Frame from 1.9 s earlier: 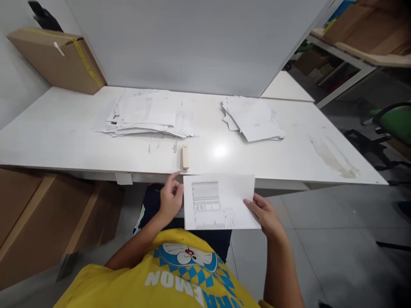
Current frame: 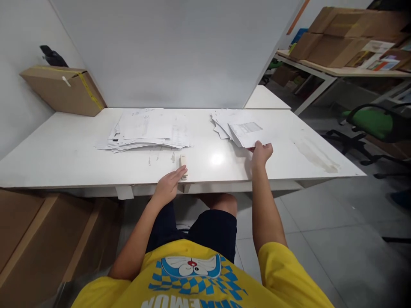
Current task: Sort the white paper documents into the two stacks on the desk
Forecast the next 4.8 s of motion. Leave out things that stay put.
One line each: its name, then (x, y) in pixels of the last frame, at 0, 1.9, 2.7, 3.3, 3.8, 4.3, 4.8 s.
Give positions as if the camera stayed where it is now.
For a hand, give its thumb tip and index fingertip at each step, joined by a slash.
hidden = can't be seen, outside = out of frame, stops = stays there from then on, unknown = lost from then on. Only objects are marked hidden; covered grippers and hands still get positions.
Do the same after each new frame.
white paper sheets with printed table: (248, 133) (240, 127) stops
white paper sheets with round stamp: hidden (146, 119) (248, 176) (248, 168) (238, 158) (240, 164) (224, 202)
left hand: (176, 180)/(189, 168) (145, 138)/(147, 134) (223, 190)/(235, 181) (208, 162)/(209, 166) (210, 160)/(207, 152) (213, 162)/(213, 159) (201, 194)/(203, 191)
right hand: (257, 143)/(258, 141) (250, 144)/(245, 142) (256, 193)/(256, 184) (259, 182)/(256, 181) (252, 167)/(254, 163) (255, 168)/(259, 163) (250, 199)/(248, 196)

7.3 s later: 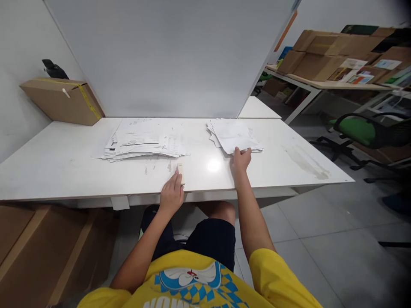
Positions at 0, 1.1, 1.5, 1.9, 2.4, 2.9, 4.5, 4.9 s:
white paper sheets with black letterhead line: hidden (141, 138) (139, 138) (140, 138) (139, 138) (140, 137) (108, 127) (140, 174)
left hand: (181, 187)/(182, 173) (154, 150)/(154, 146) (147, 150)/(150, 144) (151, 151)/(147, 142) (153, 151)/(147, 143) (157, 150)/(148, 143) (111, 152)/(111, 145) (134, 195)/(129, 178)
right hand: (237, 149)/(248, 146) (229, 150)/(227, 157) (229, 152)/(226, 157) (229, 153)/(226, 157) (228, 154)/(225, 157) (228, 155)/(225, 157) (229, 153)/(226, 155) (182, 193)/(179, 174)

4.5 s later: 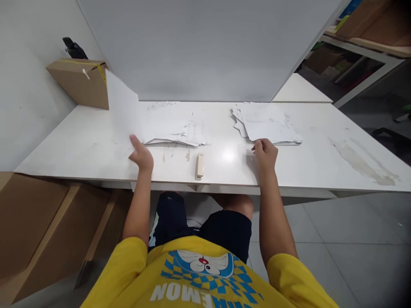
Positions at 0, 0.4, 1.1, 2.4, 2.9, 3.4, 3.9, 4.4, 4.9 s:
white paper sheets with black letterhead line: (125, 110) (157, 162) hidden (150, 161) (150, 168) (147, 169) (208, 208) (229, 202) (232, 199)
left hand: (128, 136)/(128, 129) (151, 183)/(147, 165) unknown
right hand: (257, 143)/(252, 145) (203, 186)/(198, 164) (169, 201)/(170, 169) (176, 166)/(174, 161) (176, 167)/(174, 166) (178, 176)/(174, 176) (234, 210)/(225, 204) (252, 204)/(246, 197) (256, 203)/(252, 197)

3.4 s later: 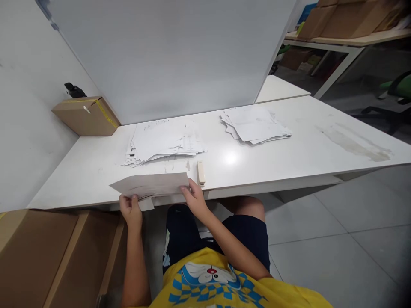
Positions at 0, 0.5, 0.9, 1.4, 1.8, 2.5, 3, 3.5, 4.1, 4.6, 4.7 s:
white paper sheets with black letterhead line: (153, 185) (217, 212) (239, 204) (240, 200) (239, 198) (257, 123) (259, 126) (254, 125) stops
left hand: (136, 194)/(132, 196) (184, 217)/(178, 204) (200, 206)/(198, 198) (203, 191)/(211, 174) (204, 191)/(213, 176) (204, 193)/(212, 175) (192, 177)/(198, 166) (162, 157)/(164, 153) (155, 156)/(156, 151) stops
right hand: (182, 186)/(179, 187) (242, 211)/(233, 207) (259, 202)/(252, 196) (263, 200)/(258, 195) (266, 202)/(263, 198) (268, 137)/(269, 133) (266, 138)/(273, 133) (260, 139)/(257, 137) (256, 141)/(254, 138) stops

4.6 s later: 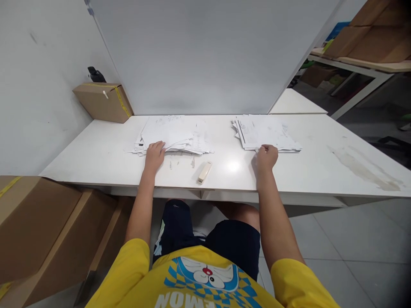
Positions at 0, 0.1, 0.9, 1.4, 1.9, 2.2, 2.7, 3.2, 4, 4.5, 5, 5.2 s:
white paper sheets with text columns: hidden hidden (200, 153) (187, 176) (195, 178) (201, 174) (271, 170) (262, 164) (225, 205) (225, 205) (228, 207) (229, 204)
left hand: (164, 148)/(166, 144) (163, 148)/(166, 143) (178, 170)/(177, 172) (176, 183)/(176, 186) (193, 188)/(191, 182) (199, 194)/(195, 179) (229, 178)/(212, 156) (229, 168)/(228, 160) (191, 180)/(194, 171) (197, 178)/(208, 173) stops
right hand: (263, 149)/(261, 147) (263, 149)/(261, 147) (217, 169)/(211, 164) (255, 176)/(249, 170) (201, 202)/(194, 191) (231, 189)/(227, 179) (292, 170)/(293, 167) (279, 176)/(278, 174) (252, 215)/(252, 207) (251, 217)/(252, 208) (254, 219)/(253, 212) (254, 214)/(252, 207)

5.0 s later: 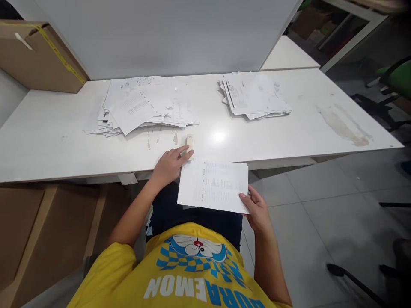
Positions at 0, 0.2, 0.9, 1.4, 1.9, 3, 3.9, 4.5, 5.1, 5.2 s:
white paper sheets with text columns: (214, 185) (216, 182) (287, 95) (250, 91) (248, 98) stops
white paper sheets with faint print: (135, 110) (135, 110) (135, 110) (135, 110) (131, 110) (156, 122) (173, 111) (192, 114) (193, 117) (198, 114)
left hand: (179, 160)/(192, 153) (177, 160)/(193, 153) (185, 156)/(195, 145) (174, 147)/(179, 128) (125, 134)/(131, 123) (141, 137)/(148, 132) (154, 140)/(155, 126) (165, 122)/(155, 110) (172, 128)/(171, 122) (175, 128)/(174, 122)
right hand: (240, 193)/(238, 184) (239, 188)/(237, 180) (277, 121)/(280, 123) (245, 114)/(261, 107) (239, 117)/(240, 111) (225, 115)/(222, 115) (198, 104)/(199, 98) (216, 112)/(218, 106) (213, 117)/(215, 118) (219, 114)/(221, 115)

